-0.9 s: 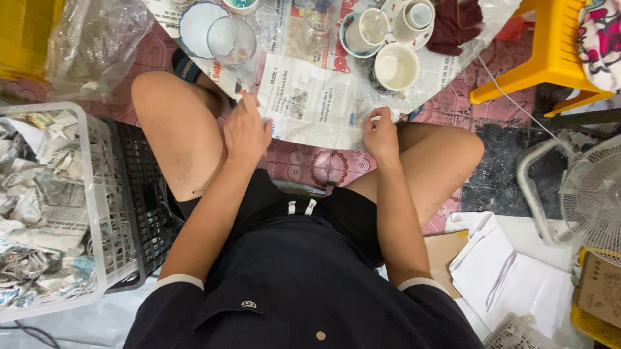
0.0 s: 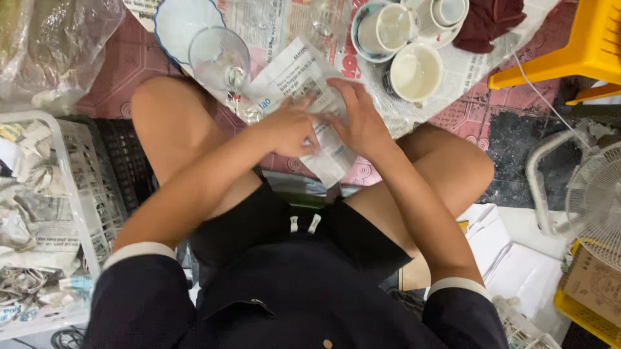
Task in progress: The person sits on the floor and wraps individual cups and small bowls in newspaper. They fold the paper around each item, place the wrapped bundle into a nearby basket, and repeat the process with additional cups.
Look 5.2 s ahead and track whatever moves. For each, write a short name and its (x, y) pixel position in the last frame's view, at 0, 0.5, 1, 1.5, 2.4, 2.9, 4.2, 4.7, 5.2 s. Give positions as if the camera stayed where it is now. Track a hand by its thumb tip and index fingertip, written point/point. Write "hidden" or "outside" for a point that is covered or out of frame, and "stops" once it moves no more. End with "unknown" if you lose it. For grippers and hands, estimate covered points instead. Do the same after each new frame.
newspaper sheet: (306, 109) (314, 142) (305, 145) (297, 134) (305, 123) (312, 152) (312, 153) (313, 152) (300, 144)
small pink cup: hidden hidden hidden outside outside (317, 103) stops
left hand: (313, 153)/(311, 148) (317, 137)/(323, 97) (319, 142)/(331, 106) (313, 140)/(328, 103) (309, 127)/(324, 122) (313, 162)/(329, 140) (319, 118)/(306, 90) (311, 122)/(310, 93) (308, 113)/(319, 83)
right hand: (334, 120)/(335, 85) (331, 143)/(340, 143) (406, 41)/(401, 29) outside outside (317, 115)/(317, 110) (329, 106)/(328, 107) (318, 117)/(336, 84) (321, 121)/(325, 85)

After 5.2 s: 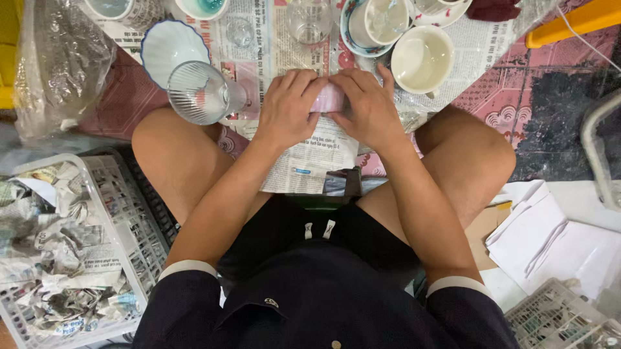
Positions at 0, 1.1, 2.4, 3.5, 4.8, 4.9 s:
newspaper sheet: (312, 145) (321, 146) (310, 137) (320, 129) (327, 114) (327, 113)
left hand: (318, 110)/(326, 77) (320, 112)/(320, 74) (323, 105)/(315, 93) (322, 122)/(324, 81) (313, 123)/(321, 85) (311, 118)/(322, 83)

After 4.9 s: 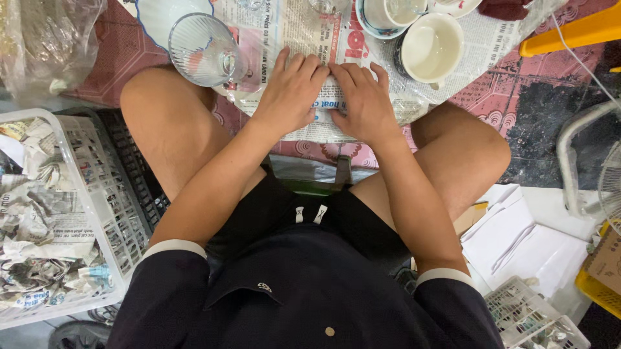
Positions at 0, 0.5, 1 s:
left hand: (308, 105)/(323, 69) (312, 102)/(324, 60) (311, 123)/(323, 84)
right hand: (332, 114)/(333, 66) (331, 117)/(335, 58) (336, 133)/(330, 87)

